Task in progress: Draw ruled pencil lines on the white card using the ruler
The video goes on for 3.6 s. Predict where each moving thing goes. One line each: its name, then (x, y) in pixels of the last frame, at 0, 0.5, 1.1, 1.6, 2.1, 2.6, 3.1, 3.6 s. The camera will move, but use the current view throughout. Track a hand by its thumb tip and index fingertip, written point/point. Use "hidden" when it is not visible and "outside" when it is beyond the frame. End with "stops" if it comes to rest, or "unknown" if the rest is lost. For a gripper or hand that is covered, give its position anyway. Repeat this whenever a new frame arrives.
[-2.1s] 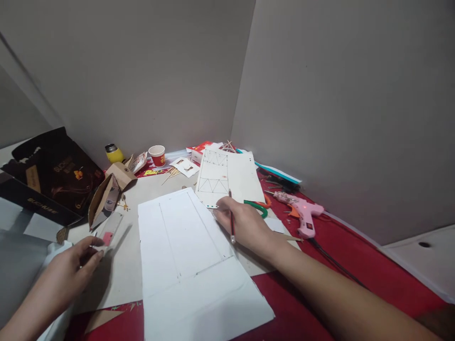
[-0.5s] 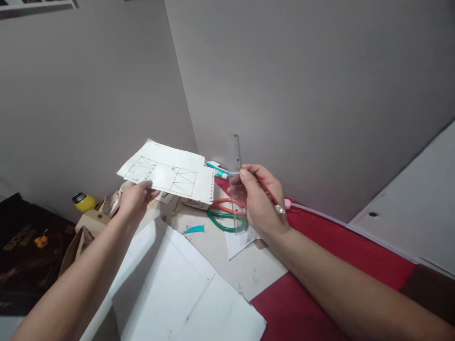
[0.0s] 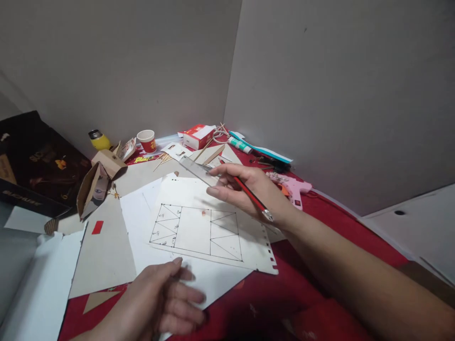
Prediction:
clear plastic ruler: (208, 176) (185, 216) (187, 213) stops
red and black pencil: (252, 197) (201, 223) (204, 222) (209, 220) stops
left hand: (184, 254)/(193, 278) (172, 243)/(176, 225) (184, 248)/(178, 216) (185, 250)/(178, 215) stops
right hand: (205, 190)/(207, 180) (184, 223)/(189, 217) (199, 218)/(195, 218) (200, 214)/(198, 218) (199, 212)/(196, 214) (201, 212)/(200, 217) (203, 211)/(201, 216) (205, 214)/(202, 215)

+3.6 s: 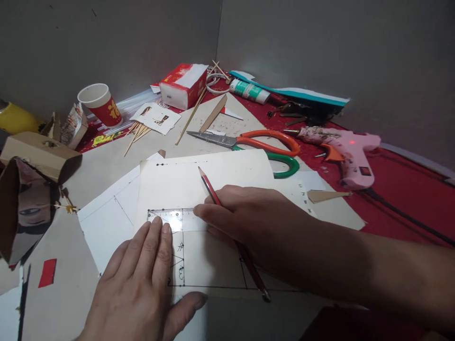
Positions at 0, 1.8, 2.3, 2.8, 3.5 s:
red and black pencil: (233, 234) (250, 235) hidden hidden hidden
right hand: (221, 227)/(218, 233) (238, 221)/(231, 232) unknown

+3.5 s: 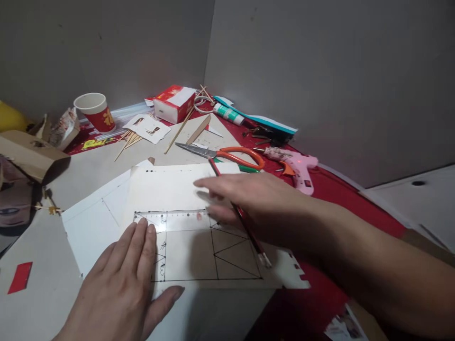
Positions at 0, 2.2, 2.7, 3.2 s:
clear plastic ruler: (181, 221) (198, 218) (200, 216) (189, 218)
red and black pencil: hidden (245, 207) (243, 216) (238, 215)

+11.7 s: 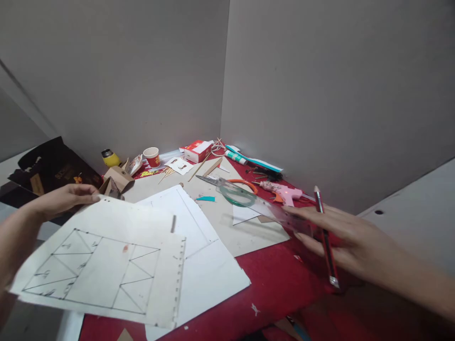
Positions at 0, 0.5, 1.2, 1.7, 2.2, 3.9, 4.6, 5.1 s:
clear plastic ruler: (262, 207) (230, 208) (207, 205) (212, 185) (210, 202) hidden (214, 171) (198, 226)
red and black pencil: (326, 237) (288, 230) (248, 214) (258, 200) (260, 210) hidden (254, 190) (244, 230)
cream paper with truss drawing: (103, 263) (83, 275) (117, 254) stops
white card with pencil lines: (193, 256) (193, 256) (190, 249) (187, 205) (213, 226) (238, 264) stops
left hand: (101, 184)/(97, 192) (98, 201)/(96, 201) (154, 197)/(153, 194) (144, 184)/(146, 185) (176, 233)/(172, 237) (204, 331)/(208, 269) (195, 309)/(203, 261) (197, 296)/(198, 258)
right hand: (296, 227)/(282, 211) (269, 224)/(256, 211) (239, 212)/(226, 204) (246, 201)/(233, 188) (249, 210)/(235, 200) unknown

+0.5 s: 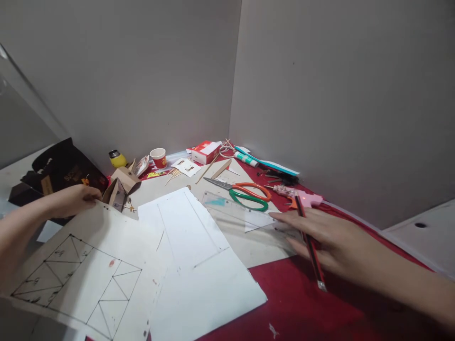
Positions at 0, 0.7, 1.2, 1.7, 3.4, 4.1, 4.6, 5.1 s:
clear plastic ruler: (242, 215) (216, 210) (222, 189) (220, 207) hidden (224, 174) (207, 232) (213, 233)
red and black pencil: (310, 242) (262, 222) (274, 208) (276, 219) hidden (268, 196) (257, 239) (256, 235)
cream paper with truss drawing: (89, 277) (123, 257) stops
white card with pencil lines: (196, 263) (198, 256) (194, 210) (222, 234) (250, 276) stops
left hand: (105, 202)/(103, 203) (160, 200)/(159, 197) (151, 187)/(152, 187) (183, 240)/(179, 243) outside/(217, 280) (203, 323)/(212, 271) (206, 310)/(207, 267) (211, 290)/(198, 243)
right hand: (287, 234)/(271, 219) (252, 219)/(236, 210) (260, 208)/(246, 193) (264, 218)/(247, 207) unknown

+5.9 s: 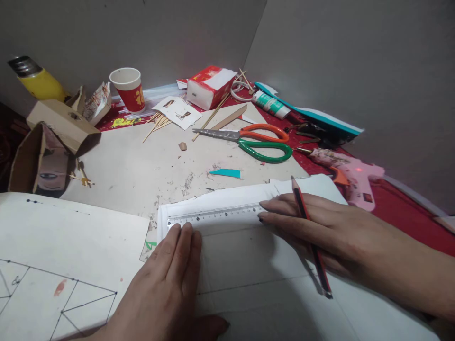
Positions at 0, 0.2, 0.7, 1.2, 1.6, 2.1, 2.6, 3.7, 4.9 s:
clear plastic ruler: (220, 222) (221, 220) (220, 220) (219, 218) (214, 221) (208, 224) stops
red and black pencil: (311, 237) (312, 236) (314, 234) (323, 220) (334, 202) (264, 185) (261, 175) (259, 173) (258, 181)
left hand: (214, 317)/(198, 238) (213, 315)/(199, 237) (216, 311)/(203, 237) (215, 313)/(202, 236) (213, 309)/(202, 237) (208, 305)/(198, 240) (211, 308)/(197, 239) (211, 306)/(203, 236) (208, 305)/(203, 235)

